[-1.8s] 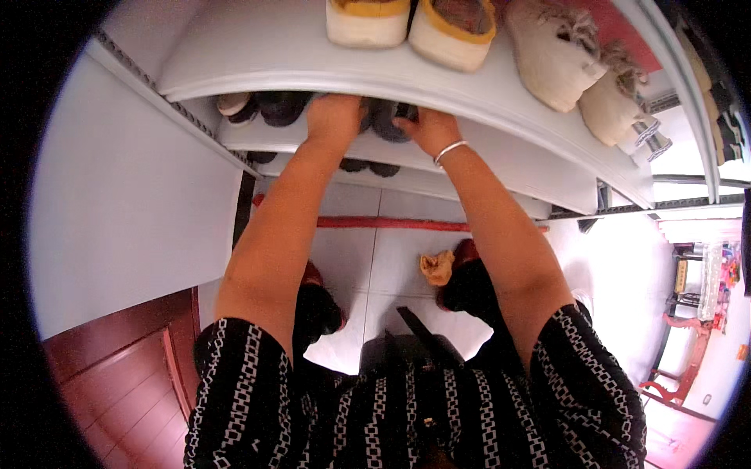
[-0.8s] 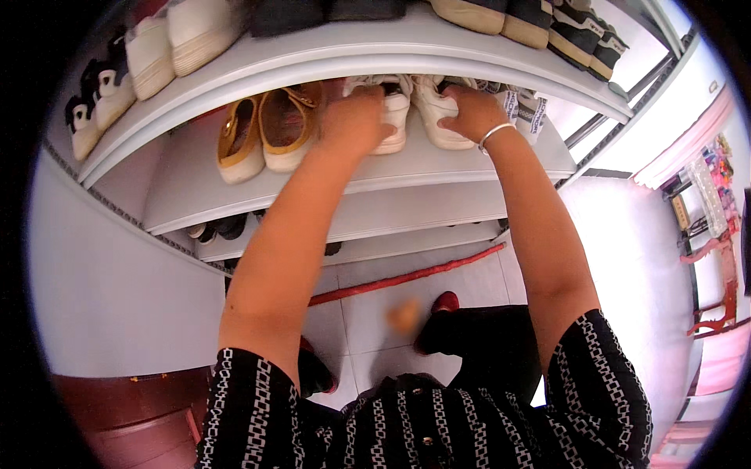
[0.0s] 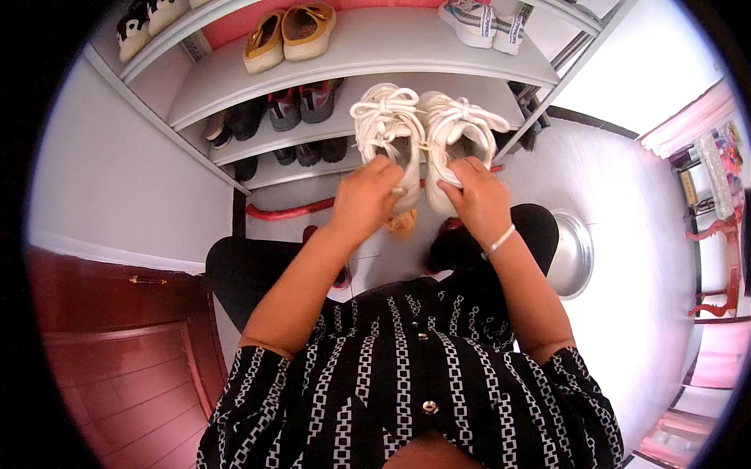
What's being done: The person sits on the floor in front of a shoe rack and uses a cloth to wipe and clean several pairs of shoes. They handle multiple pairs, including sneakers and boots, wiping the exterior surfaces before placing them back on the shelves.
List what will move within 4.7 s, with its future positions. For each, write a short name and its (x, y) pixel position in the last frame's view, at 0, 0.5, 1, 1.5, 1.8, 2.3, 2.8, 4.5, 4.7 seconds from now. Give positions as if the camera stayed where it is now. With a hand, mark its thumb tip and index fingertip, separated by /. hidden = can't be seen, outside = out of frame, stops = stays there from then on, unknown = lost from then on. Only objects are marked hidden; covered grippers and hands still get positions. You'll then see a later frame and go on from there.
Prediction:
white lace-up sneaker: (388, 138) (372, 103) (376, 107) (363, 94) stops
white lace-up sneaker: (458, 141) (412, 103) (399, 107) (400, 99) stops
white, grey and teal sneaker: (469, 21) (469, 21) (469, 21) (469, 21) (475, 30) (520, 80) (472, 100) (421, 88) (421, 88)
white, grey and teal sneaker: (509, 27) (509, 27) (509, 27) (509, 27) (505, 33) (552, 88) (500, 102) (442, 86) (442, 86)
left hand: (400, 194)/(393, 180) (375, 115)/(371, 105) (374, 106)/(364, 90) (463, 59)/(459, 31) (477, 49)/(462, 19) (518, 134)/(507, 99) (471, 132)/(457, 102) (317, 115)/(311, 110) (278, 133)/(273, 133)
right hand: (443, 184)/(452, 170) (404, 110)/(410, 101) (397, 97)/(399, 93) (492, 54)/(499, 37) (494, 46)/(515, 33) (546, 124)/(568, 107) (490, 124)/(506, 110) (329, 119)/(328, 115) (285, 126)/(290, 126)

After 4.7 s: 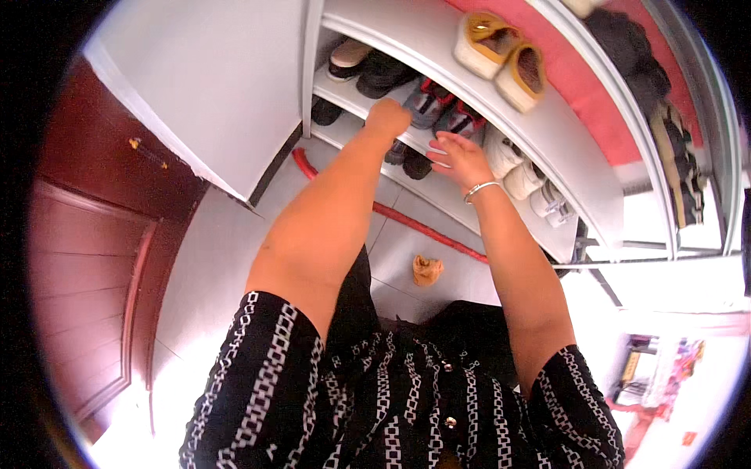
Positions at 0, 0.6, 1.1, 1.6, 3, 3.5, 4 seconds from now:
white lace-up sneaker: (502, 154) (502, 154) (502, 154) (502, 154) (502, 176) (491, 166) (499, 166)
white lace-up sneaker: (524, 178) (524, 178) (524, 178) (524, 178) (519, 196) (514, 185) (523, 188)
white, grey and teal sneaker: (546, 199) (546, 199) (546, 199) (546, 199) (546, 199) (546, 199) (547, 220)
white, grey and teal sneaker: (560, 215) (560, 215) (560, 215) (560, 215) (560, 215) (560, 215) (555, 230)
left hand: (407, 119)/(401, 113) (389, 79)/(373, 85) (377, 81)/(357, 83) (437, 125)/(438, 93) (499, 170)/(495, 155) (484, 164)/(481, 146) (543, 215)/(552, 197)
right hand: (441, 136)/(437, 134) (413, 68)/(419, 78) (400, 66)/(410, 70) (454, 131)/(482, 127) (517, 190)/(530, 186) (509, 184)/(525, 178) (554, 224)/(567, 221)

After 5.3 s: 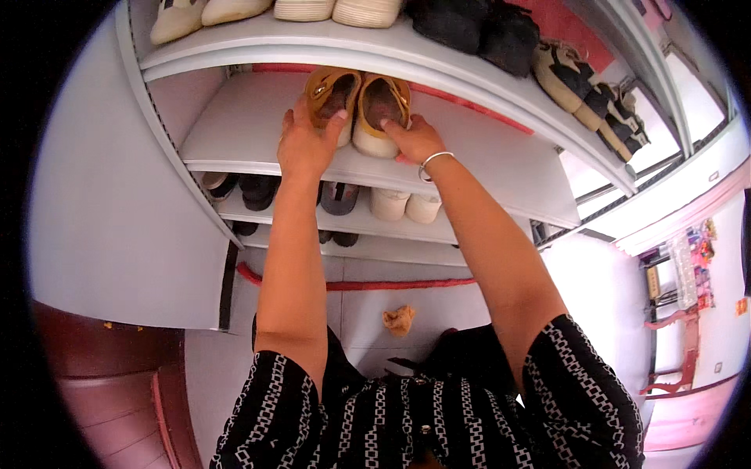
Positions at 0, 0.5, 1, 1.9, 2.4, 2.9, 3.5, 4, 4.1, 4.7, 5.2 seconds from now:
white, grey and teal sneaker: hidden hidden (517, 238) (517, 238) (517, 238) (517, 238) (517, 238) (517, 238) (517, 238) (517, 238) (455, 238)
white, grey and teal sneaker: hidden (499, 230) (499, 230) (499, 230) (499, 230) (499, 230) (499, 230) (499, 230) (499, 230) (499, 230) (525, 260)
yellow buckle shoe: (331, 101) (374, 116) (549, 253) (510, 270) (333, 175) (231, 114) (382, 123) (571, 160) (572, 161) (593, 168) (593, 168)
yellow buckle shoe: (381, 113) (420, 137) (571, 277) (544, 285) (417, 185) (281, 112) (440, 140) (581, 180) (579, 179) (612, 188) (612, 188)
left hand: (337, 117)/(298, 98) (375, 139)/(355, 106) (530, 293)/(523, 252) (497, 298)/(483, 264) (317, 217)/(287, 175) (209, 128)/(205, 119) (369, 134)/(350, 106) (567, 170)/(540, 138) (567, 168)/(540, 139) (566, 213)/(553, 190) (471, 226)/(457, 198)
right hand: (384, 127)/(403, 128) (431, 161)/(426, 158) (567, 305)/(572, 286) (552, 310)/(547, 297) (444, 223)/(434, 202) (293, 123)/(298, 131) (461, 154)/(452, 149) (595, 187)/(584, 190) (593, 186)/(584, 187) (597, 217)/(595, 207) (467, 234)/(484, 210)

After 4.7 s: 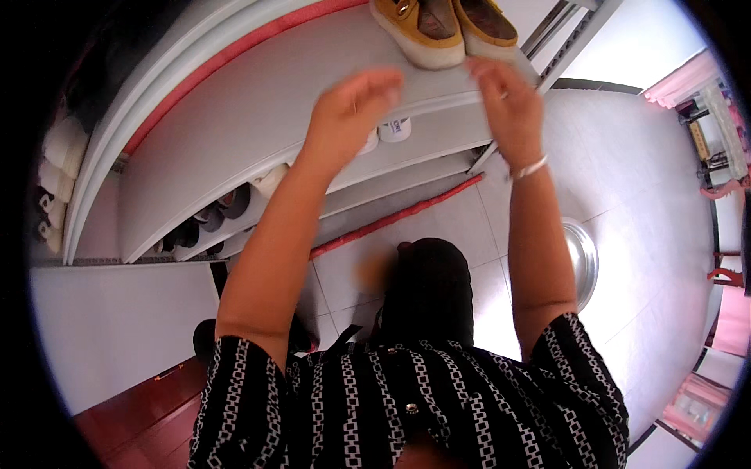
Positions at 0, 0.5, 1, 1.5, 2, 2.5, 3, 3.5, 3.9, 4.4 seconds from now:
white, grey and teal sneaker: (367, 141) (380, 148) (434, 170) (375, 156) (313, 88) (319, 77) (325, 77) (423, 197) (388, 153) (372, 143)
white, grey and teal sneaker: (395, 129) (436, 149) (475, 171) (449, 151) (368, 69) (370, 63) (378, 64) (489, 196) (437, 142) (403, 133)
left hand: (393, 102)/(391, 77) (391, 129)/(371, 108) (440, 219)/(412, 172) (393, 236)/(345, 168) (323, 140)/(289, 100) (326, 127)/(296, 92) (333, 131)/(298, 91) (428, 276)/(402, 233) (396, 200)/(367, 172) (367, 149)/(349, 129)
right hand: (476, 76)/(473, 63) (396, 136)/(406, 105) (463, 216)/(488, 184) (436, 226)/(486, 175) (361, 118)/(394, 70) (363, 112)/(387, 83) (368, 115)/(400, 71) (474, 267)/(517, 227) (430, 186)/(457, 151) (393, 138)/(410, 116)

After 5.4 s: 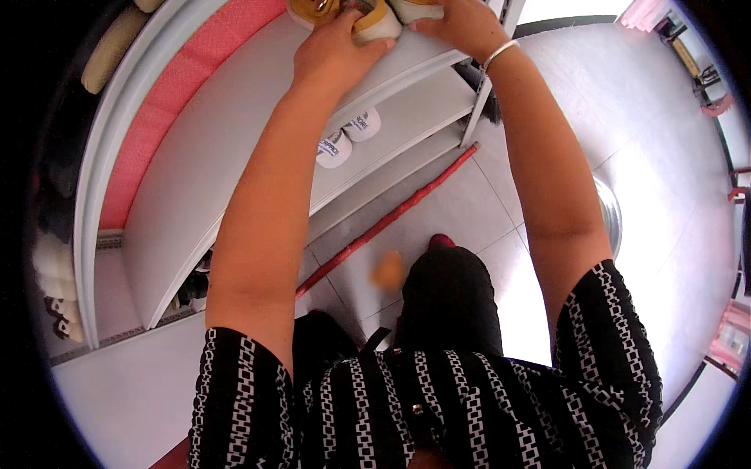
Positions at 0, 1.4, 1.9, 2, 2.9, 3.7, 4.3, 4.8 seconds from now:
grey sneaker with red trim: (209, 263) (209, 263) (209, 263) (209, 263) (209, 263) (230, 234) (237, 228) (231, 233)
grey sneaker with red trim: (226, 239) (226, 239) (226, 239) (226, 239) (226, 239) (247, 218) (249, 217) hidden
white lace-up sneaker: (285, 193) (285, 193) (285, 193) (285, 193) (285, 193) (285, 193) (285, 193) (292, 180)
yellow buckle shoe: (346, 16) (364, 30) (359, 47) (360, 50) (427, 101) stops
yellow buckle shoe: (415, 9) (400, 1) (396, 9) (398, 10) (294, 179) stops
left hand: (394, 44)/(357, 13) (371, 48)/(351, 43) (364, 76)/(349, 68) (364, 78)/(351, 73) (267, 234)/(262, 219) (250, 219)/(232, 213) (247, 218)/(231, 212) (265, 194)/(253, 184)
right hand: (412, 25)/outside (383, 51)/(398, 41) (389, 62)/(384, 47) (393, 61)/(387, 48) (314, 164)/(314, 156) (276, 204)/(280, 169) (276, 197)/(277, 174) (309, 149)/(309, 137)

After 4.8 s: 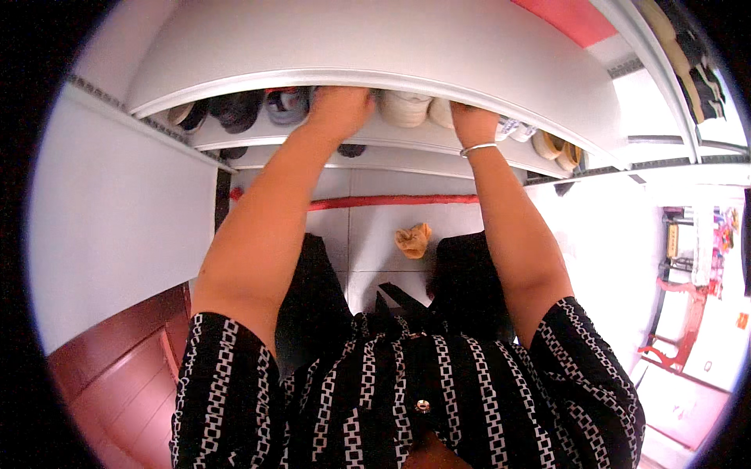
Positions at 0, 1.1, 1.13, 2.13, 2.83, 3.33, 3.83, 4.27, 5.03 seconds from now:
white lace-up sneaker: (405, 108) (393, 105) (395, 105) (358, 101) (348, 105) (417, 106) stops
yellow buckle shoe: (569, 156) (569, 156) (569, 156) (597, 169) (594, 169) (581, 172) stops
left hand: (370, 94)/(364, 73) (406, 104)/(395, 73) (410, 104)/(399, 72) (411, 97)/(402, 69) (419, 114)/(411, 87) (491, 140)/(520, 98) unknown
right hand: (447, 96)/(455, 87) (511, 116)/(522, 110) (510, 119)/(519, 114) (563, 149)/(571, 155) (565, 144)/(574, 140) (538, 161)/(528, 117) unknown

